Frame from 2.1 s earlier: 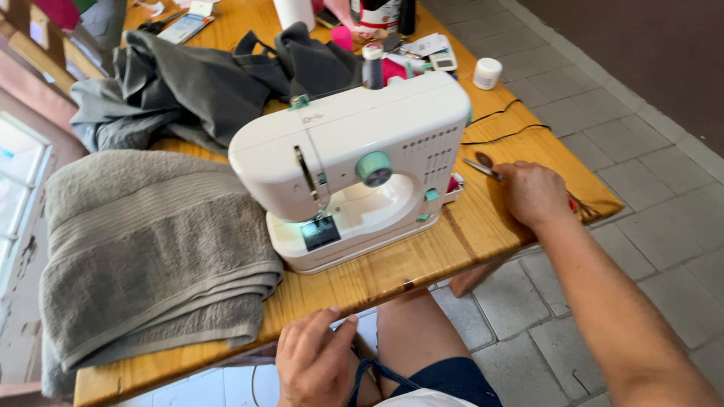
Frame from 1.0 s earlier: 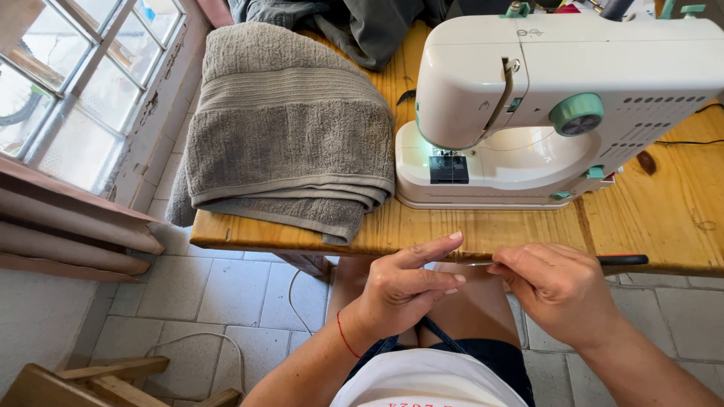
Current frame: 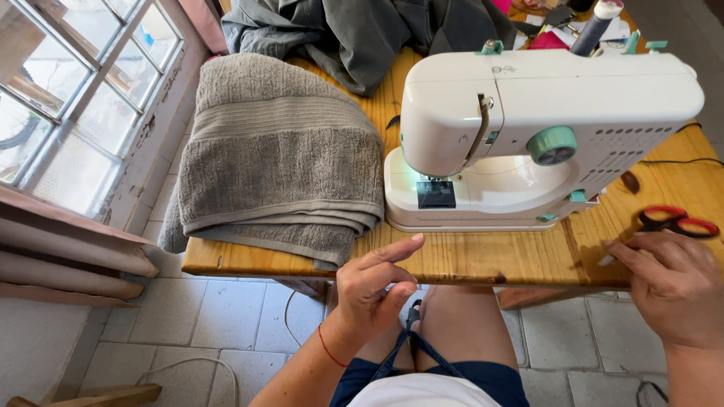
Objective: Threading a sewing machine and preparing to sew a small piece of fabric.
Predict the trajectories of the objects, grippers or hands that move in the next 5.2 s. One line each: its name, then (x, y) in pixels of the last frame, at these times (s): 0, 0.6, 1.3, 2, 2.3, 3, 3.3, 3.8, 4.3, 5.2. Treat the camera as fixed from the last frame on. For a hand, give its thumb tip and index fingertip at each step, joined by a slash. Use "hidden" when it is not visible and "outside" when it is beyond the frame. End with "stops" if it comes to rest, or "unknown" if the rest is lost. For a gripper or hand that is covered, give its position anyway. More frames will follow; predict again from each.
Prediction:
red and black scissors: (650, 239) (650, 218) stops
left hand: (407, 284)/(413, 287) (398, 260)/(402, 275) (402, 256)/(402, 274) (408, 270)/(405, 285) (408, 270)/(405, 285) (420, 279)/(416, 292) (426, 274)/(422, 286) (422, 285)/(417, 297) (446, 303)/(437, 301) (449, 251)/(456, 248)
right hand: (648, 247)/(612, 242) (686, 198)/(676, 173) (695, 111)/(668, 83) (708, 85)/(656, 103) (704, 80)/(659, 104) (481, 161)/(466, 172) (495, 154)/(498, 135) (484, 170)/(478, 201) (448, 241)/(436, 234) (471, 251)/(467, 241)

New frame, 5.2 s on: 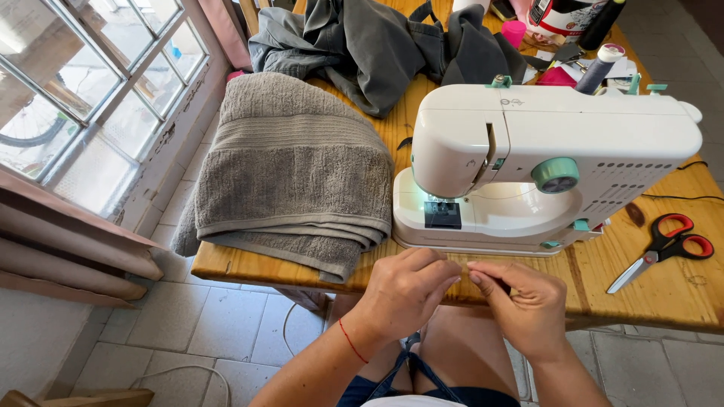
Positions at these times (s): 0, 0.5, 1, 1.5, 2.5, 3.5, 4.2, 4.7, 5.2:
left hand: (452, 273)/(459, 271) (438, 247)/(440, 247) (434, 238)/(435, 232) (429, 238)/(436, 233) (435, 229)/(438, 227) stops
right hand: (474, 274)/(470, 264) (450, 249)/(449, 247) (449, 228)/(447, 234) (445, 232)/(441, 238) (453, 247)/(459, 229) (465, 229)/(463, 231) (453, 249)/(453, 230) (454, 247)/(455, 228) (451, 249)/(449, 232)

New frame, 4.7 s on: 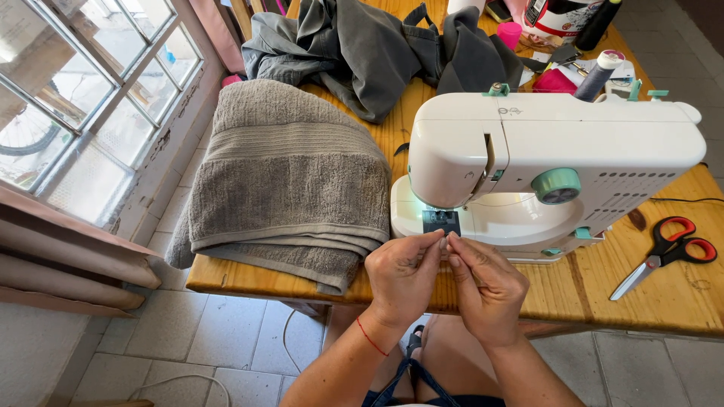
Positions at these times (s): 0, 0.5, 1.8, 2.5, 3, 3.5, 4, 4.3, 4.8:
left hand: (438, 238)/(440, 235) (434, 238)/(438, 237) (450, 235)/(441, 212) stops
right hand: (453, 257)/(453, 238) (450, 259)/(447, 242) (465, 232)/(442, 209) (462, 226)/(447, 209) (463, 225)/(448, 210) (462, 224)/(446, 209) (460, 224)/(445, 207) (458, 224)/(443, 206) (464, 222)/(450, 208)

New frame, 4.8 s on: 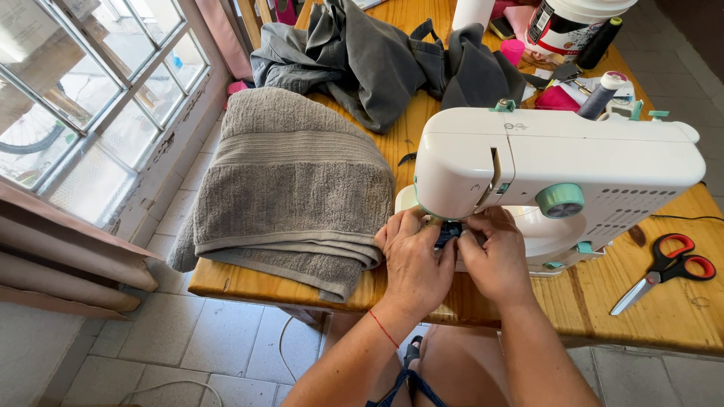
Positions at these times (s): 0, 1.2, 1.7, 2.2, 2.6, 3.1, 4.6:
left hand: (453, 244)/(443, 221) (438, 209)/(420, 220) (441, 210)/(428, 215) (423, 220)/(420, 221) (383, 203)/(387, 206) (345, 175)/(346, 174) (412, 203)/(408, 203)
right hand: (469, 232)/(455, 219) (471, 223)/(462, 219) (472, 224)/(462, 221) (442, 209)/(458, 216) (446, 214)/(451, 219) (445, 224)/(445, 221) (451, 246)/(443, 229)

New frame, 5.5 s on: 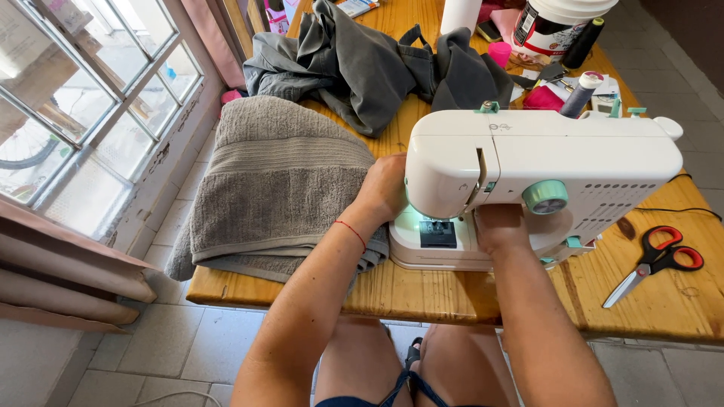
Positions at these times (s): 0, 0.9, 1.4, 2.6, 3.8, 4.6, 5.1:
dark plastic bobbin cover: (438, 234) (438, 234) (434, 237) (601, 292) hidden hidden (568, 283)
left hand: (409, 179)/(415, 179) (427, 154)/(432, 149) (413, 238)/(420, 234) (434, 254)/(437, 248) (436, 259)/(427, 236) (432, 250)/(428, 233) (434, 237)/(425, 240)
right hand: (481, 197)/(478, 197) (478, 200)/(476, 211) (439, 257)/(439, 232) (623, 305)/(614, 295) (481, 237)/(450, 226) (483, 225)/(452, 225) (485, 236)/(450, 229)

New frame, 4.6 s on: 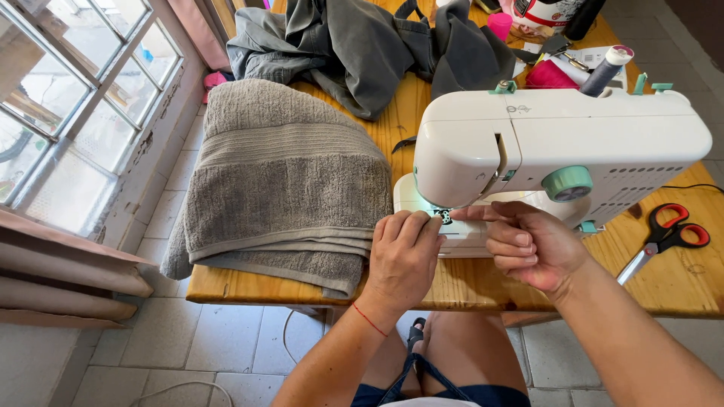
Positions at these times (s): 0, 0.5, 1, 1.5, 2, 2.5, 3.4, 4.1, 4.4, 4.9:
left hand: (444, 237)/(439, 219) (445, 223)/(435, 227) (414, 226)/(424, 241) (429, 229)/(429, 234) (430, 229)/(429, 232) (431, 227)/(430, 228) (429, 228)/(425, 233) (431, 229)/(427, 237) (433, 230)/(430, 236) (436, 232)/(430, 234)
right hand: (496, 209)/(463, 211) (498, 220)/(460, 214) (499, 227)/(462, 218) (496, 211)/(460, 210) (498, 207)/(461, 211) (500, 208)/(457, 216) (494, 222)/(462, 214) (495, 200)/(459, 211) (499, 205)/(462, 210) (500, 209)/(455, 215)

